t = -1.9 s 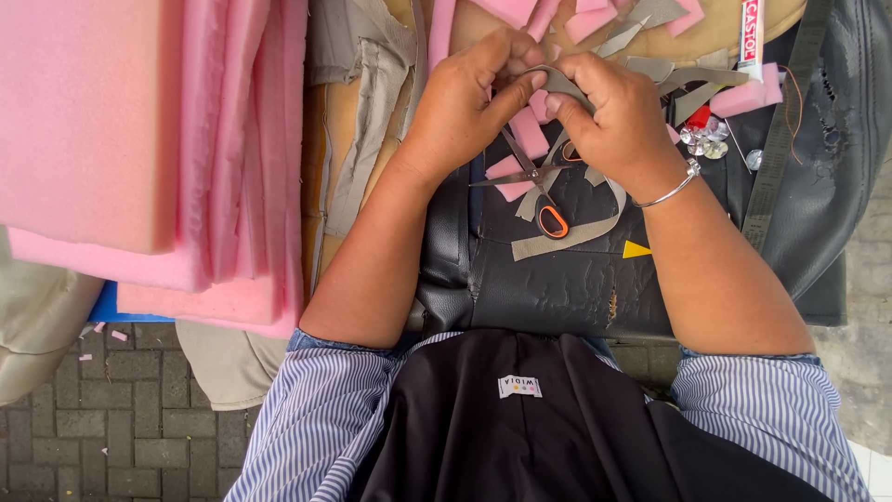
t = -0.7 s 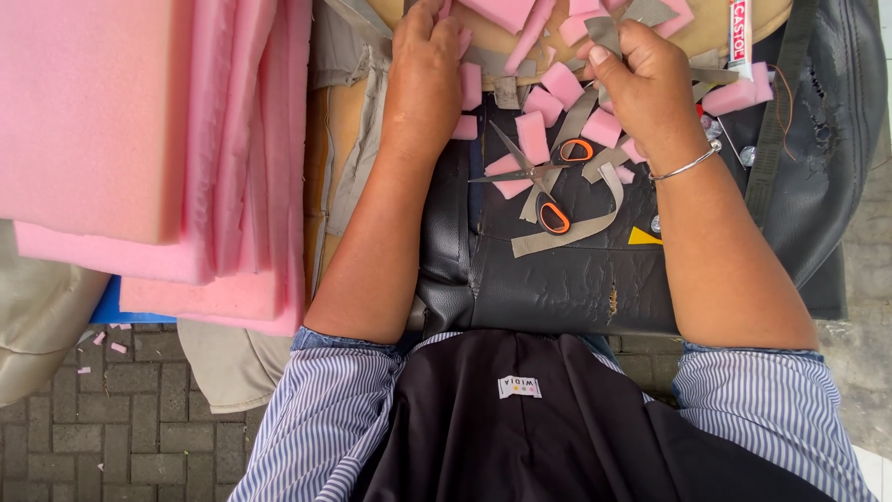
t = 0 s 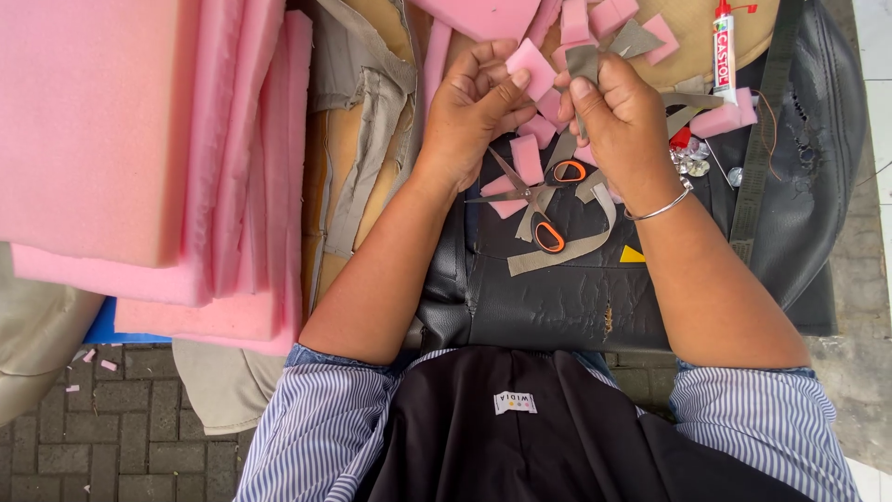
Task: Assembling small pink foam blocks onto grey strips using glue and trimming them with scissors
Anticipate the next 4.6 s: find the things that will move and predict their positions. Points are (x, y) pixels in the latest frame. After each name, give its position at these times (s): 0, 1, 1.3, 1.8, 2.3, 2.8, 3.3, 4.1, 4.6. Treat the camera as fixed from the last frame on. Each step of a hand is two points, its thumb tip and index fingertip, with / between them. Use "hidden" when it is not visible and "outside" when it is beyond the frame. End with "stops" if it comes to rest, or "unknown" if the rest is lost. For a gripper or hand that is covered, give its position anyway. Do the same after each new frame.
small pink foam block: (531, 68) (530, 69) (509, 59) (502, 67) (512, 63) (519, 68) (516, 67) (518, 71) (519, 74)
short grey fabric strip: (583, 64) (553, 95) (527, 101) (497, 136) stops
Castol glue tube with red nozzle: (723, 54) (723, 54) (723, 54) (723, 54) (725, 40) (730, 10) (576, 84) (582, 80) (574, 91)
left hand: (521, 77)/(511, 51) (531, 84)/(527, 58) (511, 73)/(512, 41) (530, 75)/(499, 45) (509, 60)/(510, 34) stops
right hand: (577, 82)/(560, 84) (561, 93)/(591, 122) (591, 78)/(598, 68) (587, 91)/(590, 89) (736, 50)/(760, 39) (729, 29)/(735, 10) (584, 89)/(586, 66) (597, 83)/(597, 63) (592, 91)/(590, 73)

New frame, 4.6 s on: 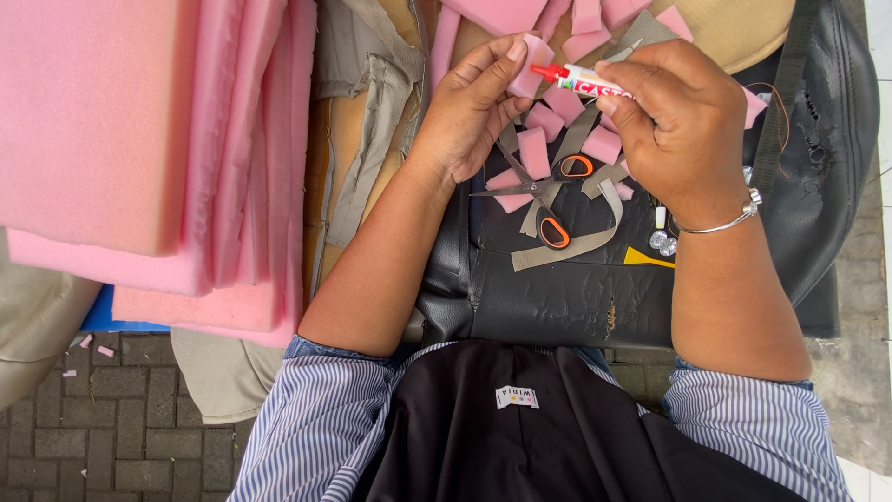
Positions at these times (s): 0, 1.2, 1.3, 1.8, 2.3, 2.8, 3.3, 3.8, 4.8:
small pink foam block: (530, 66) (536, 59) (536, 62) (518, 44) (522, 45) (524, 48) (519, 42) (486, 41) (490, 21)
short grey fabric strip: (507, 137) (507, 137) (507, 137) (507, 137) (507, 137) (507, 137) (507, 137) (507, 137) (564, 2)
Castol glue tube with red nozzle: (591, 84) (631, 53) (630, 55) (716, 33) (702, 52) (686, 66) (679, 56) stops
left hand: (520, 51)/(535, 43) (547, 76)/(530, 11) (547, 79)/(529, 10) (510, 45)/(512, 9) (513, 44)/(521, 8) (515, 45)/(522, 12) (504, 41)/(510, 17) (458, 30)/(459, 22) (476, 32)/outside
right hand: (605, 84)/(604, 66) (652, 44)/(646, 33) (648, 45)/(642, 39) (714, 20)/(719, 4) (696, 49)/(736, 23) (686, 66)/(690, 56) (637, 96)/(639, 91) (538, 115)/(533, 101) (604, 32)/(601, 5)

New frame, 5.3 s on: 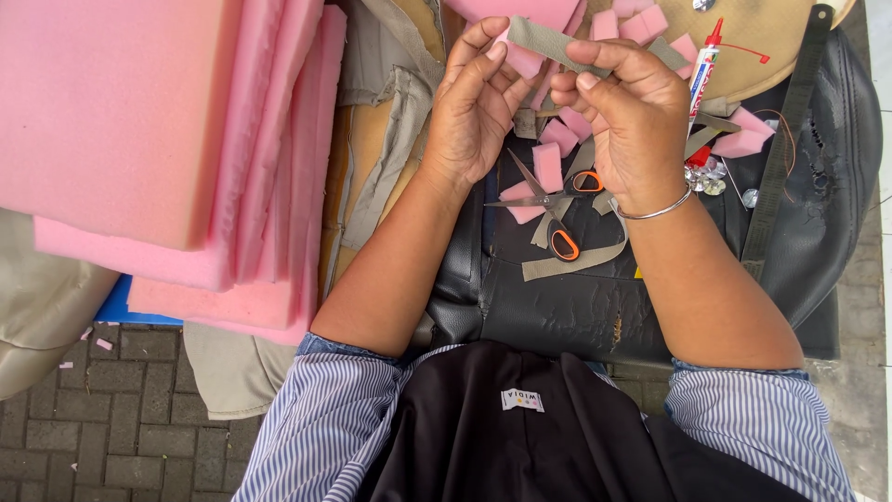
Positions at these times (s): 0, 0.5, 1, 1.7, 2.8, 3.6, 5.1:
small pink foam block: (520, 53) (514, 54) (519, 48) (540, 54) (566, 59) (536, 39) (521, 35)
short grey fabric strip: (553, 46) (541, 55) (535, 59) (545, 75) (572, 70) (531, 51) (547, 75)
Castol glue tube with red nozzle: (701, 77) (701, 77) (701, 77) (701, 77) (701, 77) hidden (602, 65)
left hand: (501, 50)/(501, 26) (505, 48)/(494, 29) (506, 51)/(494, 31) (520, 61)/(528, 37) (555, 83)/(559, 52) (520, 56)/(513, 23) (514, 47)/(516, 41)
right hand: (578, 76)/(575, 50) (565, 84)/(559, 61) (559, 86)/(554, 67) (574, 76)/(589, 58) (573, 77)/(608, 19) (620, 66)/(639, 31) (600, 76)/(600, 58)

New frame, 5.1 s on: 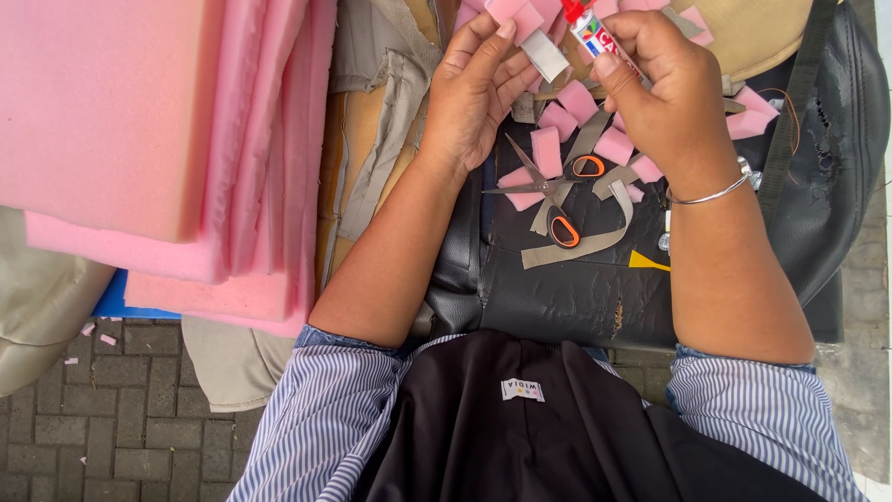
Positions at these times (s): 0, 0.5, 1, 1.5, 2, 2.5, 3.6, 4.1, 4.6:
Castol glue tube with red nozzle: (599, 42) (578, 51) (574, 59) (570, 64) (568, 68) (577, 81) (570, 76) (588, 86) (575, 76)
left hand: (509, 26)/(511, 20) (528, 41)/(522, 23) (520, 38)/(516, 19) (500, 24)/(505, 28) (512, 26)/(513, 33) (497, 21)/(503, 21) (511, 29)/(514, 22) (495, 20)/(495, 26) (507, 32)/(507, 32)
right hand: (598, 54)/(599, 36) (581, 61)/(588, 33) (583, 68)/(586, 45) (585, 74)/(585, 55) (586, 83)/(581, 52) (603, 94)/(597, 88) (592, 89)/(584, 68) (617, 97)/(600, 79) (594, 89)/(589, 72)

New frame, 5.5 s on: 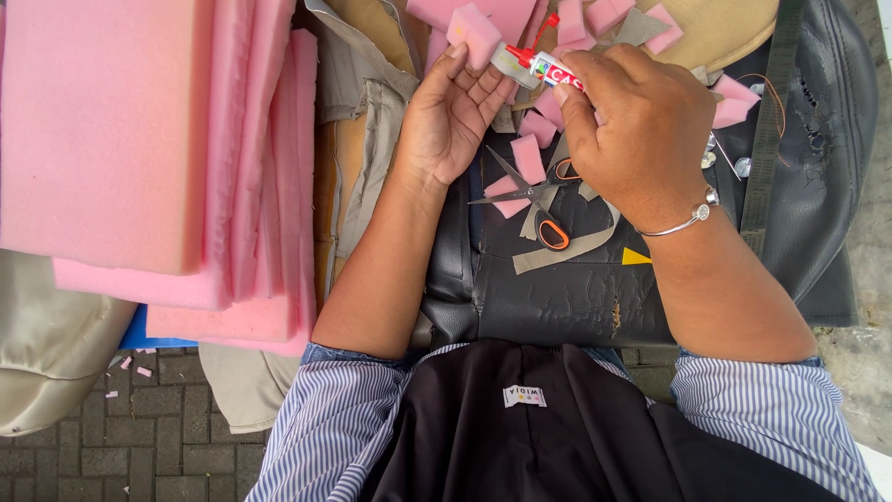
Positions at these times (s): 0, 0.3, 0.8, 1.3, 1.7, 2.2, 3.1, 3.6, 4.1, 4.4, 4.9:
small pink foam block: (474, 33) (474, 36) (474, 29) (479, 33) (477, 30) (470, 32) (508, 54) (509, 54) (493, 43) (487, 37) (486, 37)
short grey fabric strip: (513, 67) (518, 74) (515, 67) (518, 65) (514, 61) (508, 64) (526, 89) (525, 87) (515, 80) stops
Castol glue tube with red nozzle: (559, 74) (576, 42) (549, 65) (534, 67) (530, 66) (542, 68) (526, 73) (537, 73) (546, 67) (614, 44) (624, 126)
left hand: (461, 47)/(480, 41) (459, 52)/(481, 42) (462, 46)/(462, 16) (461, 43)/(468, 21) (478, 52)/(470, 27) (470, 48)/(461, 30) (507, 87)/(496, 35) (505, 89)/(493, 35) (503, 71)/(477, 36) (497, 65)/(469, 31) (496, 65)/(472, 32)
right hand: (567, 80)/(560, 57) (571, 54)/(574, 44) (550, 62)/(536, 56) (548, 68)/(534, 60) (546, 67)/(535, 59) (552, 66)/(557, 42) (561, 67)/(560, 49) (586, 73)/(577, 56) (573, 61)/(578, 42) (641, 17)/(637, 3) (693, 52)/(698, 44)

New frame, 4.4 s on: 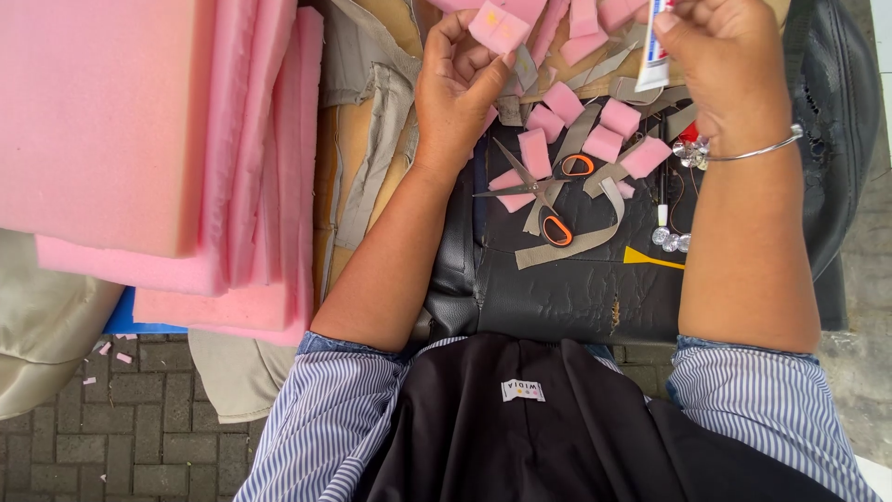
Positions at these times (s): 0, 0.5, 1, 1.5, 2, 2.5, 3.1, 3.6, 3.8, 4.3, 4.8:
small pink foam block: (499, 28) (499, 28) (503, 35) (525, 53) (541, 70) (544, 73) (547, 63) (540, 54) (545, 61) (539, 64) (538, 61)
short grey fabric strip: (524, 67) (529, 66) (534, 83) (544, 74) (553, 67) (551, 79) (543, 52) (540, 61) (541, 69) (535, 73) (537, 59)
Castol glue tube with red nozzle: (656, 35) (659, 120) stops
left hand: (507, 57)/(482, 20) (508, 57)/(484, 21) (502, 53)/(502, 30) (531, 83)/(515, 42) (539, 103)/(538, 51) (548, 100)/(543, 34) (514, 52)/(522, 53) (520, 63)/(508, 34) (536, 77)/(521, 45) (538, 83)/(530, 51) (532, 74)/(534, 65)
right hand: (655, 16)/(652, 2) (700, 54)/(705, 48) (567, 73)/(548, 77) (563, 53)/(562, 55) (559, 63)/(575, 19) (548, 65)/(562, 45) (565, 64)/(564, 57) (558, 65)/(567, 20) (554, 68)/(567, 18) (550, 76)/(566, 31) (535, 81)/(549, 50)

